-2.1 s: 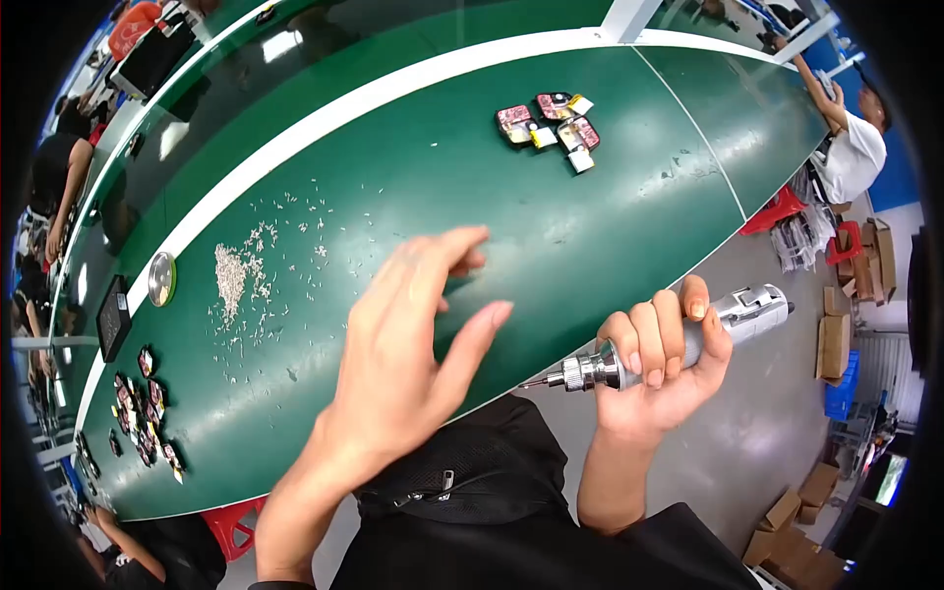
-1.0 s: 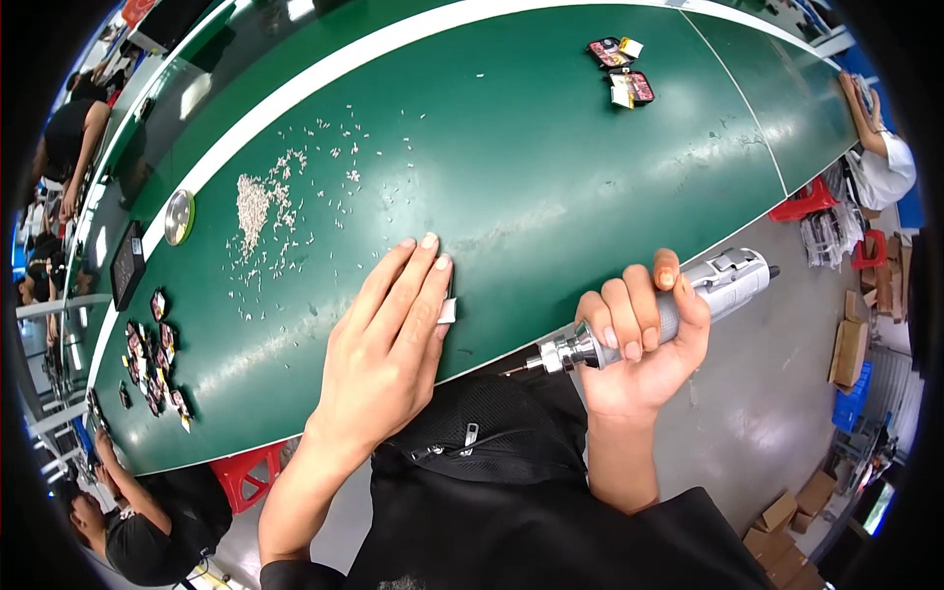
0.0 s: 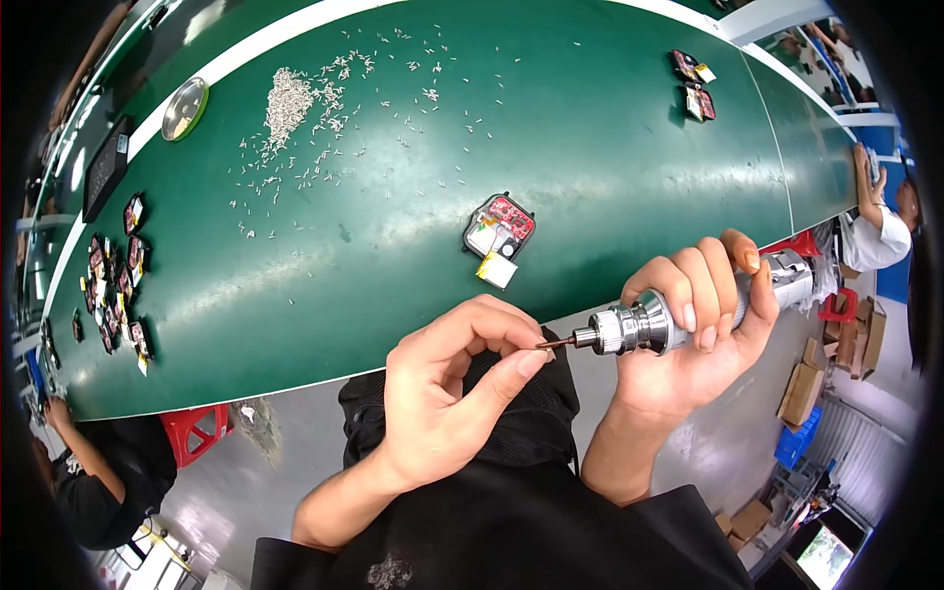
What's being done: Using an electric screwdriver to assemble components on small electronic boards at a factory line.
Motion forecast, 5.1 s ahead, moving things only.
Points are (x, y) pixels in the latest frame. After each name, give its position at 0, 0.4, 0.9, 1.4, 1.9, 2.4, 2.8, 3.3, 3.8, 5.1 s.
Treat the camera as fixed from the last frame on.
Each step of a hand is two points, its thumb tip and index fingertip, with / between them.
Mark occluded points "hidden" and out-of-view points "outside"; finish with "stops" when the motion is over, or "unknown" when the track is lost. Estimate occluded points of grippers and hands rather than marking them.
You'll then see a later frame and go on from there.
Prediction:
silver electric screwdriver: (693, 307) (692, 309) (701, 318) (706, 327) (711, 323) (723, 317) (714, 322) (656, 333) (631, 325) (709, 235)
red circuit board in black case: (499, 230) (499, 230) (499, 230) (499, 230) (499, 230) (499, 230) (504, 237) (524, 261) (544, 274) (547, 293)
left hand: (536, 364)/(530, 342) (542, 359)/(538, 331) (518, 352)/(536, 362) (525, 355)/(526, 374) (530, 348)/(529, 354) (518, 323)/(519, 237) (470, 254)/(506, 215) (499, 266)/(523, 234) (504, 304)/(535, 267) (487, 330)/(521, 277)
right hand: (765, 265)/(763, 265) (764, 268)/(762, 268) (776, 275)/(776, 275) (788, 294)/(783, 298) (782, 294)/(774, 294) (788, 292)/(773, 289) (762, 289)/(753, 293) (653, 316)/(635, 327) (580, 323)/(572, 324) (775, 197)/(723, 206)

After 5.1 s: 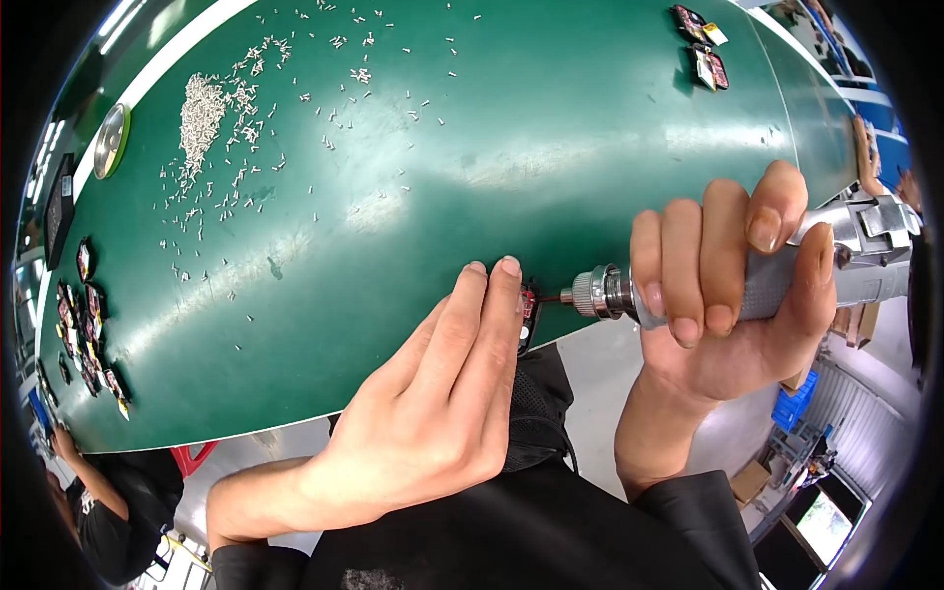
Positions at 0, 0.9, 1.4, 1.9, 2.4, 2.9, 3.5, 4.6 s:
silver electric screwdriver: (745, 280) (684, 313) (683, 315) (688, 319) (701, 329) (737, 316) (721, 303) (817, 340)
red circuit board in black case: (527, 314) (528, 309) (526, 312) (525, 311) (523, 313) (522, 315) (522, 316) (270, 297)
left hand: (457, 361)/(494, 301) (483, 357)/(494, 301) (478, 352)/(496, 300) (471, 357)/(494, 300) (472, 370)/(495, 305) (479, 353)/(489, 301) (480, 352)/(490, 301) (281, 351)/(236, 306)
right hand: (834, 236)/(773, 248) (775, 247)/(765, 267) (762, 249)/(753, 265) (785, 269)/(755, 283) (806, 285)/(775, 301) (845, 301)/(793, 315) (822, 290)/(757, 307) (868, 375)/(846, 348)

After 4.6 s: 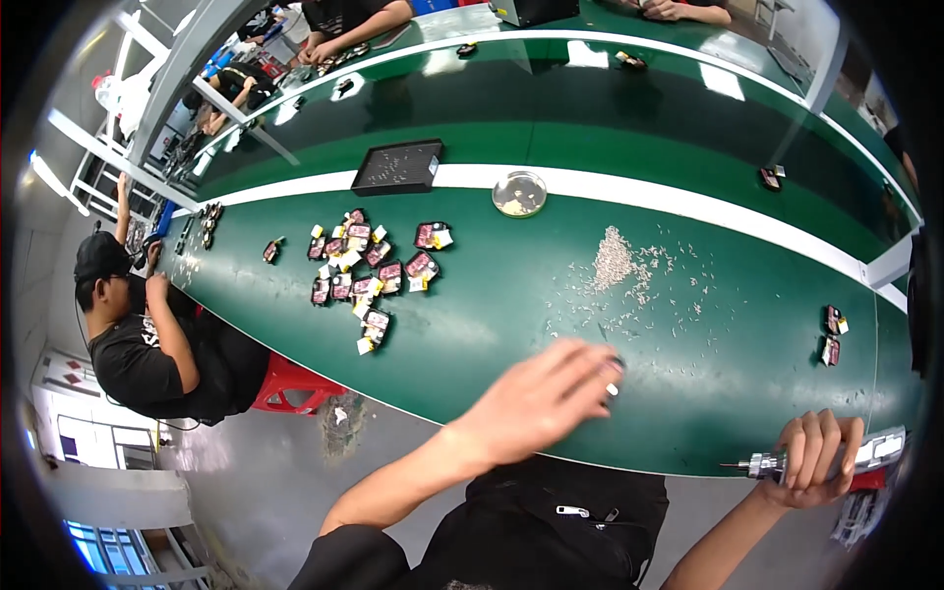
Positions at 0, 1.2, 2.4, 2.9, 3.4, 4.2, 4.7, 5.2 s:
silver electric screwdriver: (819, 459) (771, 437) (750, 478) (759, 483) (765, 464) (773, 442) (770, 425) (772, 425)
red circuit board in black case: (770, 178) (770, 178) (770, 178) (770, 178) (770, 178) (770, 178) (770, 178) (686, 128)
left hand: (592, 405)/(608, 369) (531, 287)/(545, 272) (632, 473)/(636, 489) (643, 477)/(639, 483) (640, 469)/(653, 462) (667, 427)/(668, 418) (661, 177)/(660, 170) (663, 151)/(654, 130)
right hand: (839, 468)/(833, 467) (791, 419)/(781, 423) (808, 466)/(798, 464) (809, 481)/(800, 476) (807, 455)/(797, 452) (818, 426)/(808, 423) (779, 413)/(772, 413) (765, 424)/(759, 423)

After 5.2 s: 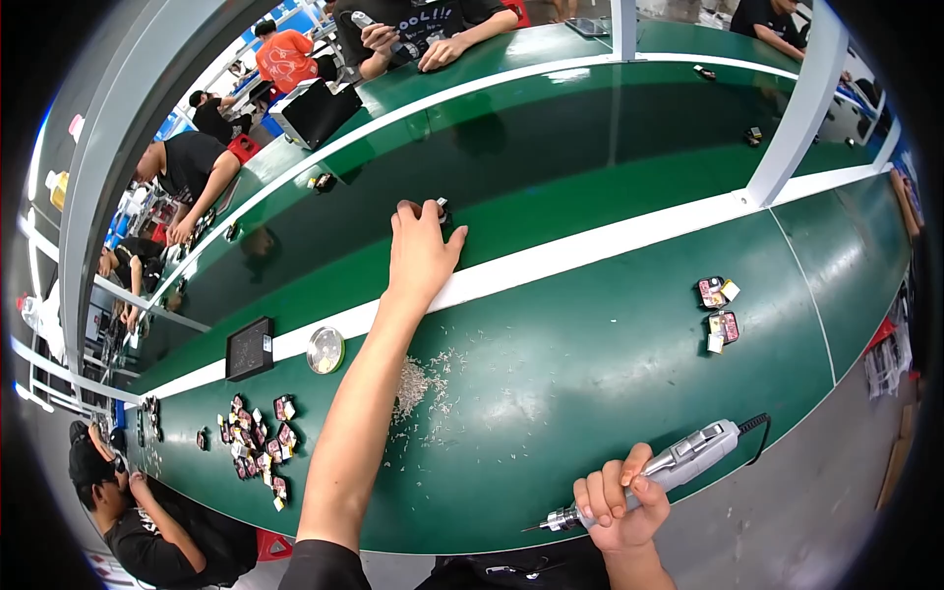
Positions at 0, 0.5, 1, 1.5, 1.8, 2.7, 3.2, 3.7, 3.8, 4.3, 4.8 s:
silver electric screwdriver: (649, 475) (644, 485) (612, 539) (577, 550) (589, 545) (602, 526) (574, 531) (575, 541) (596, 547) (633, 501) (634, 497)
red circuit board in black case: (440, 211) (448, 266) (515, 512) (521, 506) (535, 517) (538, 526) (540, 526) (536, 530) (522, 542) hidden hidden
left hand: (453, 229)/(435, 212) (454, 285)/(442, 247) (507, 523)/(517, 499) (504, 504)/(515, 487) (511, 532)/(522, 506) (512, 541)/(525, 517) (518, 541)/(525, 519) (510, 546)/(528, 519) (497, 549)/(511, 523) (298, 458)/(281, 435) (371, 444)/(370, 436)
right hand: (638, 478)/(630, 480) (642, 481)/(634, 485) (607, 540)/(598, 546) (546, 558)/(540, 560) (545, 553)/(543, 552) (627, 520)/(604, 517) (569, 538)/(576, 524) (556, 574)/(568, 555) (595, 576)/(608, 558) (645, 500)/(642, 497) (643, 491)/(634, 494)

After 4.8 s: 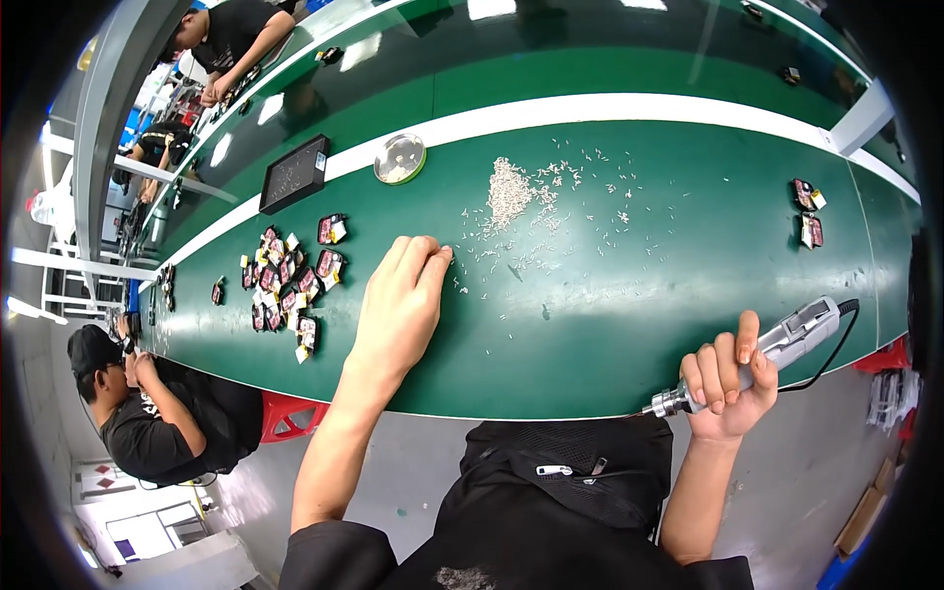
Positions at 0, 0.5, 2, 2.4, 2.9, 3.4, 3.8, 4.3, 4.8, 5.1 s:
silver electric screwdriver: (749, 358) (749, 357) (742, 429) (750, 426) (789, 413) (825, 424) (801, 422) (765, 417) (755, 414) (749, 416)
red circuit board in black case: (810, 230) (810, 230) (810, 230) (810, 230) (810, 230) (811, 228) (781, 249) (703, 325) (699, 336) (706, 363)
left hand: (440, 269)/(443, 255) (433, 269)/(443, 254) (583, 435)/(597, 439) (599, 441)/(605, 440) (653, 430)/(657, 428) (797, 259)/(815, 233) (773, 259)/(783, 240) (682, 331)/(707, 308) (702, 370)/(732, 352) (684, 367)/(717, 347)
right hand: (761, 351)/(748, 356) (757, 347)/(745, 356) (823, 402)/(804, 402) (817, 417)/(798, 414) (819, 401)/(805, 403) (846, 413)/(839, 414) unknown

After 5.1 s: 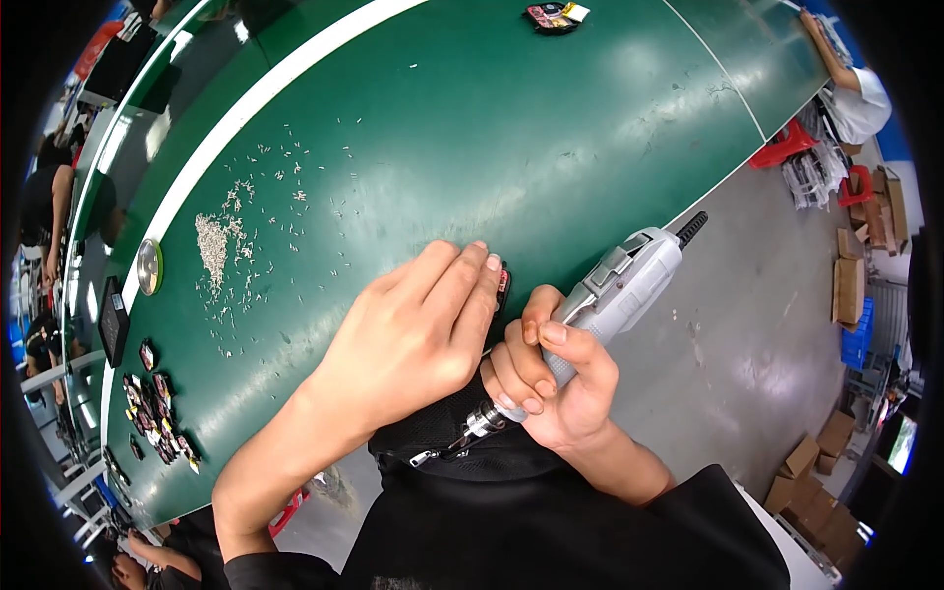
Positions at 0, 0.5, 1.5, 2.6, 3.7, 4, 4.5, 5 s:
silver electric screwdriver: (583, 327) (585, 319) (591, 249) (633, 335) (536, 290) (538, 295) (480, 330) hidden
red circuit board in black case: (501, 283) (480, 318) (488, 329) (299, 359) hidden hidden hidden hidden
left hand: (466, 307)/(488, 266) (452, 346)/(457, 313) (447, 363)/(458, 321) (303, 398)/(277, 365) (218, 336)/(212, 328) (203, 333)/(197, 324) (292, 396)/(296, 399) (332, 441)/(361, 438)
right hand: (551, 324)/(542, 330) (547, 326)/(538, 331) (647, 189)/(603, 225) (689, 426)/(685, 383) (544, 288)/(536, 295) (548, 280)/(542, 291) (534, 278)/(510, 303) unknown

